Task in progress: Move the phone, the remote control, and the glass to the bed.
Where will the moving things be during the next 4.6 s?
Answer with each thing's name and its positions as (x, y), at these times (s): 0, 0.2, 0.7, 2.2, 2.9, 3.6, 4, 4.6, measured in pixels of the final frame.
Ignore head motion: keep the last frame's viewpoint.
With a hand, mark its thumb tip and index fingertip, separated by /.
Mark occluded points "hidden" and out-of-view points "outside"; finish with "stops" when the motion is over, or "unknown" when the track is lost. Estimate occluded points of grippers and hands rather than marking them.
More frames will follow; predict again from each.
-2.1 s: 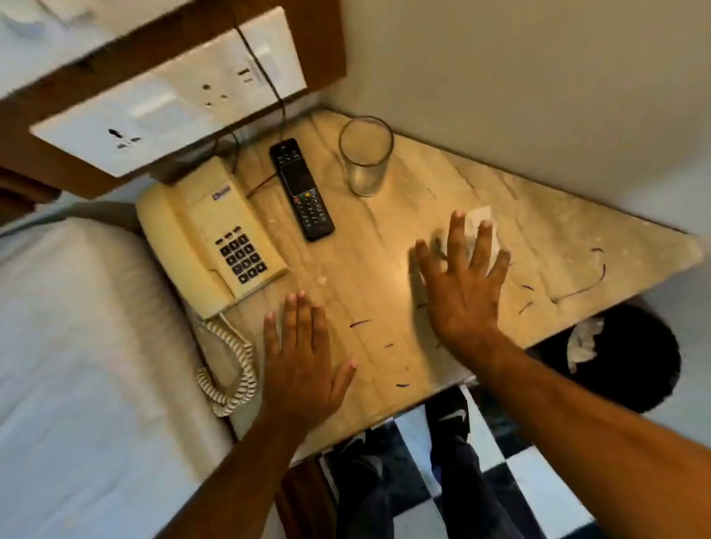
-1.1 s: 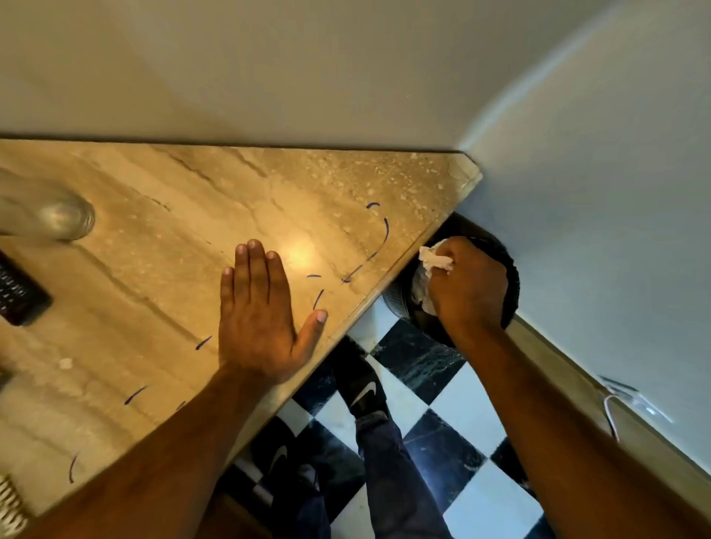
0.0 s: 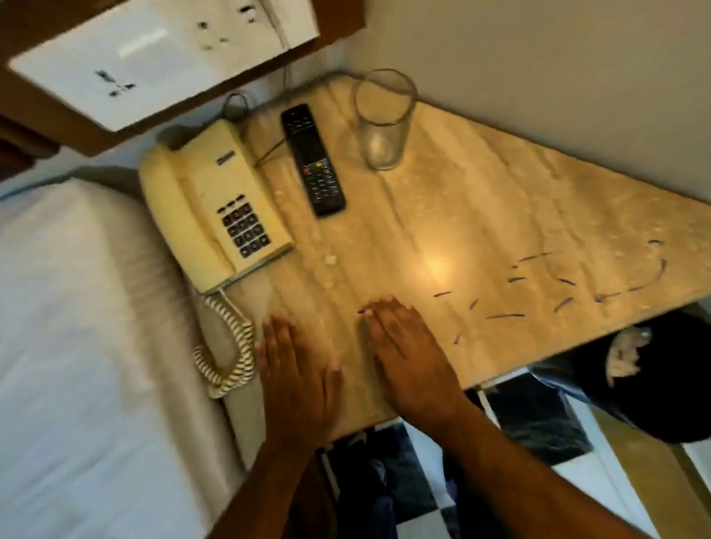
beige corded telephone: (214, 208) (214, 208) (236, 204) outside (11, 293) stops
black remote control: (313, 160) (313, 160) (313, 160) (313, 160) (318, 155) (43, 445) (36, 454) (26, 485)
left hand: (332, 359)/(292, 323) (228, 297)/(178, 278) (220, 226)/(216, 229) (9, 299)/outside (340, 170)/(281, 152) (72, 467)/(21, 455) (48, 479)/(27, 471) (191, 329)/(148, 298)
right hand: (380, 348)/(373, 317) (315, 309)/(315, 276) (289, 291)/(314, 241) (278, 303)/(294, 247) (346, 272)/(364, 220) (228, 309)/(244, 258) (226, 306)/(242, 255) (284, 296)/(295, 248)

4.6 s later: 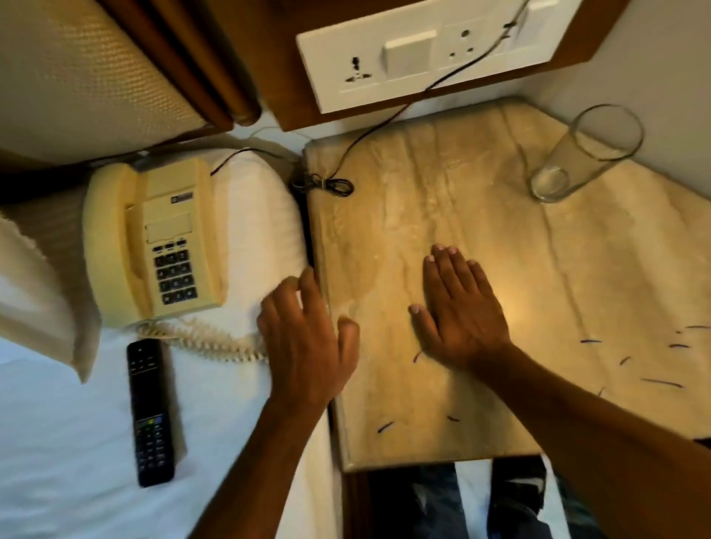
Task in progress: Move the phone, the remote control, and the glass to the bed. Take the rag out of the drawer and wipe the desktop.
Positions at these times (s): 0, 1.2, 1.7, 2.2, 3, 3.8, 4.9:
clear drinking glass: (582, 154) (274, 388) (189, 395) (173, 394) stops
left hand: (338, 315)/(301, 275) (307, 407)/(262, 384) (217, 405)/(185, 418) (351, 387)/(299, 343) (414, 350)/(387, 306) (409, 346)/(379, 305) (410, 344)/(377, 304)
right hand: (415, 303)/(431, 258) (358, 314)/(372, 272) (335, 307)/(358, 265) (435, 315)/(457, 274) (489, 348)/(508, 309) (484, 454)/(489, 447) (490, 460)/(545, 459)

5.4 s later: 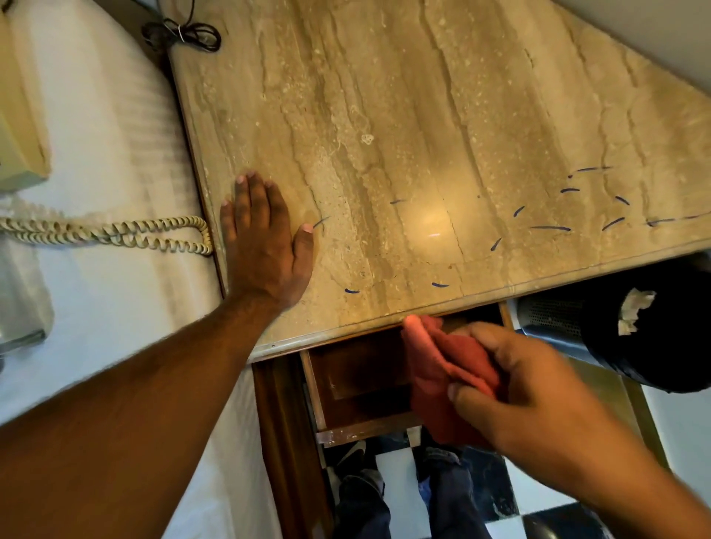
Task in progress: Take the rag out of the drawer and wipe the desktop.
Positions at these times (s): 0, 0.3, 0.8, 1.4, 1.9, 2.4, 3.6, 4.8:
red rag: (450, 378) (468, 221) (441, 228) (441, 228) (397, 250) (327, 298) (543, 181) (703, 211)
wooden drawer: (394, 383) (394, 383) (394, 383) (392, 333) hidden hidden hidden hidden
left hand: (303, 223)/(265, 185) (302, 225)/(265, 189) (297, 224)/(260, 188) (301, 226)/(264, 187) (267, 171)/(249, 133) (266, 170)/(250, 131) (373, 200)/(348, 158) (450, 215)/(430, 162)
right hand: (452, 402)/(433, 373) (539, 227)/(515, 164) (462, 328)/(513, 353) (439, 287)/(402, 288) (326, 273)/(358, 220) (288, 342)/(275, 298) (475, 186)/(506, 145) (645, 194)/(681, 160)

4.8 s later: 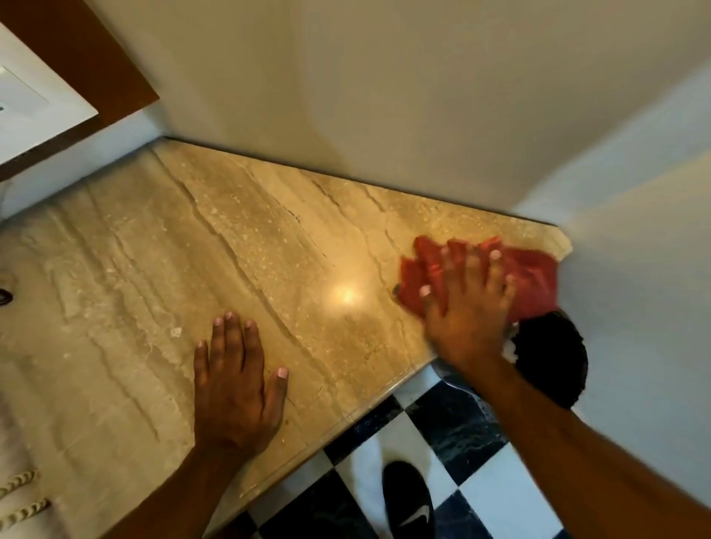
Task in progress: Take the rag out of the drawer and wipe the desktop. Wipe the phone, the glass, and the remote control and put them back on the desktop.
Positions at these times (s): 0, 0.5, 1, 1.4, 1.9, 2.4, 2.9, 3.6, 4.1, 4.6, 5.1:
beige corded telephone: outside outside outside outside outside (11, 456) (91, 429) outside outside (6, 322) (6, 322)
red rag: (480, 280) (408, 317) (153, 358) (129, 381) (131, 329) outside (15, 323) (111, 363) (155, 400) (182, 423) outside
left hand: (276, 367)/(245, 323) (273, 365)/(244, 323) outside outside outside outside outside/(60, 384) outside outside outside outside
right hand: (425, 290)/(443, 252) (349, 336)/(366, 292) (88, 428)/(98, 371) (73, 477)/(69, 406) (104, 388)/(95, 349) outside outside (86, 376)/(35, 348) (135, 420)/(133, 386) (167, 474)/(123, 441) outside

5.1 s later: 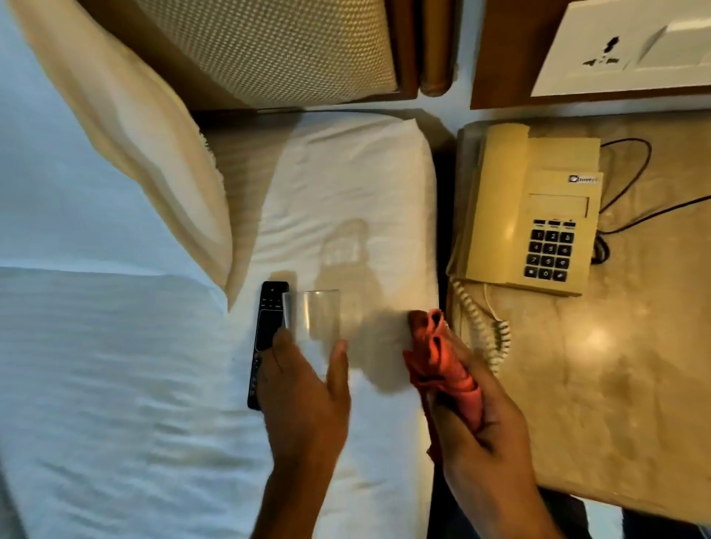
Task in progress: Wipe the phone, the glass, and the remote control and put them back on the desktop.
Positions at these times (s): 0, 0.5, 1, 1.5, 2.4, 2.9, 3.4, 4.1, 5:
black remote control: (268, 339) (268, 339) (268, 339) (268, 339) (323, 331) (474, 342) (645, 355) (642, 328) (639, 337)
clear drinking glass: (313, 330) (560, 336) outside outside outside stops
red rag: (442, 372) (608, 445) outside (703, 388) (572, 441) outside outside outside outside
left hand: (345, 341)/(301, 337) (585, 364)/(589, 375) outside outside/(705, 201) (327, 357)/(322, 342) unknown
right hand: (420, 399)/(424, 338) (549, 433)/(575, 358) outside (669, 409)/outside (550, 456)/(552, 407) unknown

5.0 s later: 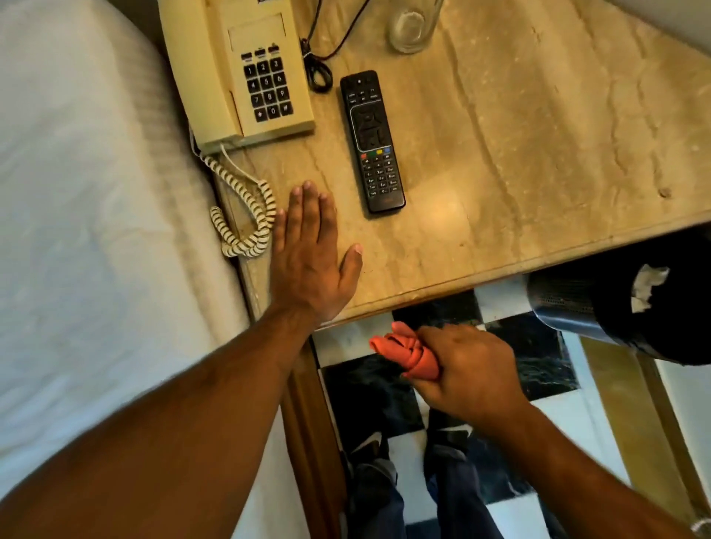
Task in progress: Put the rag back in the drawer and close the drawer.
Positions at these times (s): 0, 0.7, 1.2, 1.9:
red rag: (407, 351) (414, 365) (453, 390) (383, 349)
wooden drawer: hidden (424, 330) (430, 349) (430, 349)
right hand: (401, 369)/(416, 342) (418, 371)/(427, 360) (438, 401)/(439, 361) (394, 360)/(419, 333)

